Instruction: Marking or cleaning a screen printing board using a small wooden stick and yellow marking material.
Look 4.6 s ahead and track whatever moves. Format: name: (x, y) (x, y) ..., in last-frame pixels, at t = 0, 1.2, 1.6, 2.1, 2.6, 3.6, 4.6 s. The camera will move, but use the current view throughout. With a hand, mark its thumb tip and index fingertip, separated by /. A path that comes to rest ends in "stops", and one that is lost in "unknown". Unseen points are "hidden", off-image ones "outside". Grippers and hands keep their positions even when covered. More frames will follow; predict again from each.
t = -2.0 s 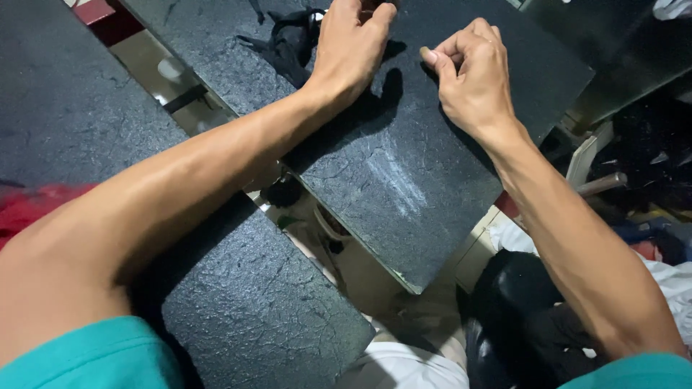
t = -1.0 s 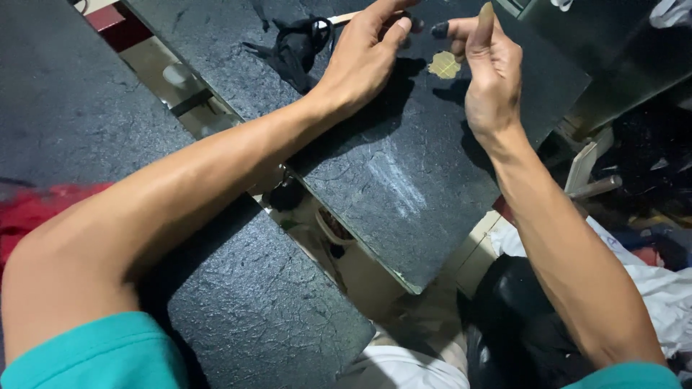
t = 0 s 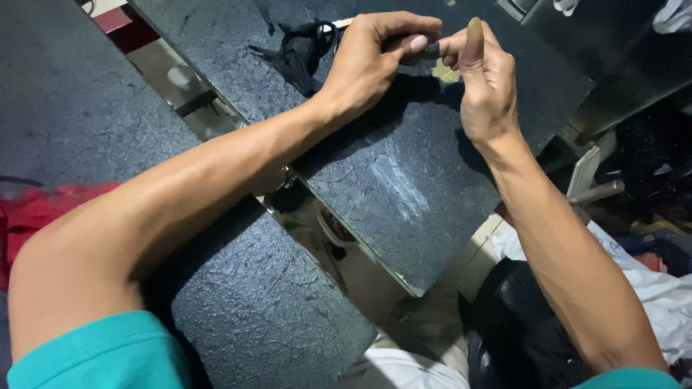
small black scrap of peeled coating: (430, 50) hidden (394, 17) hidden hidden hidden hidden
left hand: (428, 40)/(441, 24) (404, 20)/(426, 6) (384, 8)/(408, 8) (402, 5)/(408, 11) (402, 21)/(413, 2) (396, 0)/(411, 15) outside/(414, 13)
right hand: (475, 39)/(432, 60) (448, 44)/(442, 60) (435, 74)/(434, 72) (437, 66)/(437, 72) (453, 69)/(441, 83) (454, 69)/(437, 82) (468, 45)/(466, 49)

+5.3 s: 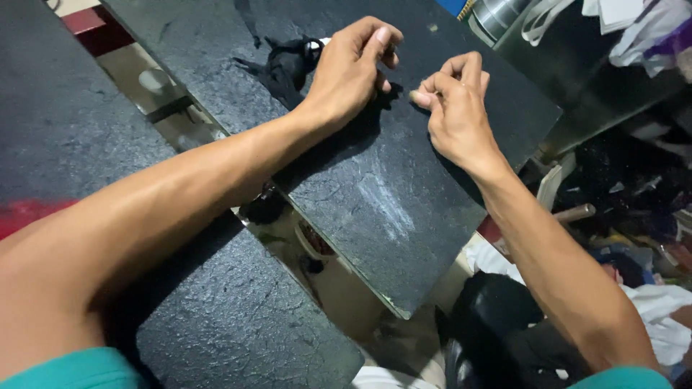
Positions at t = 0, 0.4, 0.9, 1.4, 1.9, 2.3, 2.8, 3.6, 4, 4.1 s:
left hand: (385, 28)/(401, 44) (385, 30)/(401, 44) (381, 29)/(396, 42) (382, 30)/(399, 44) (391, 23)/(411, 32) (391, 29)/(405, 40) (391, 25)/(406, 38) stops
right hand: (427, 88)/(422, 104) (428, 91)/(428, 108) (414, 84)/(419, 82) (417, 91)/(419, 103) (427, 84)/(436, 101) (421, 85)/(435, 102) (415, 97)/(423, 103) (415, 95)/(426, 107) (419, 82)/(451, 52) (405, 100)/(433, 82)

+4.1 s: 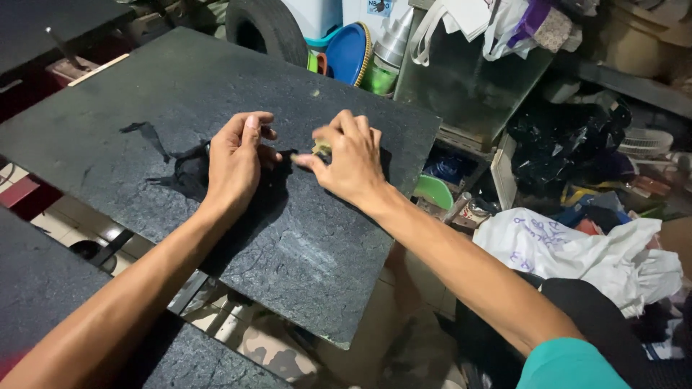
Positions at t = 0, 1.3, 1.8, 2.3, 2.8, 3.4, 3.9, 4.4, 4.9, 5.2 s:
left hand: (252, 117)/(272, 118) (271, 123)/(274, 117) (288, 143)/(288, 121) (307, 166)/(314, 141) (319, 164)/(328, 145) (314, 159)/(318, 159) (300, 164)/(313, 153) (297, 161)/(311, 155) (289, 155)/(306, 148) (288, 130)/(294, 121)
right hand: (299, 162)/(318, 140) (308, 152)/(321, 162) (303, 148)/(321, 163) (310, 147)/(322, 165) (332, 171)/(321, 163) (346, 120)/(328, 107) (347, 100)/(334, 94) (347, 123)/(336, 123) (352, 128)/(341, 128) (354, 134)/(342, 130)

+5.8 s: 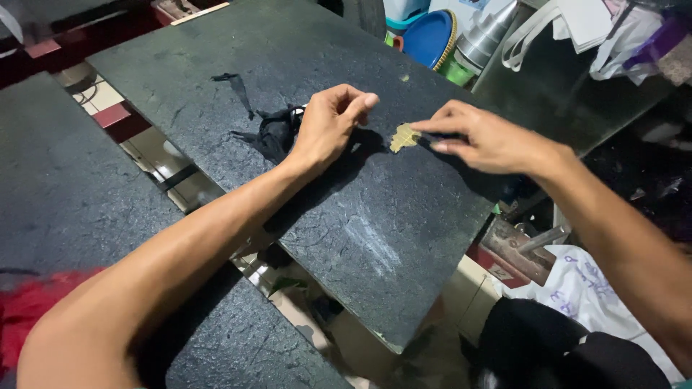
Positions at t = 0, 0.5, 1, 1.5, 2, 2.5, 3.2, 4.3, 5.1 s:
left hand: (377, 95)/(373, 110) (353, 97)/(369, 88) (367, 84)/(373, 108) (368, 86)/(375, 101) (348, 96)/(368, 90) (346, 92)/(366, 90) (358, 94)/(371, 95) stops
right hand: (438, 151)/(420, 134) (424, 153)/(415, 142) (400, 152)/(399, 145) (402, 140)/(402, 148) (384, 161)/(387, 146) (380, 159)/(389, 147) (385, 148)/(395, 152) (384, 153)/(390, 146) (387, 144)/(398, 153)

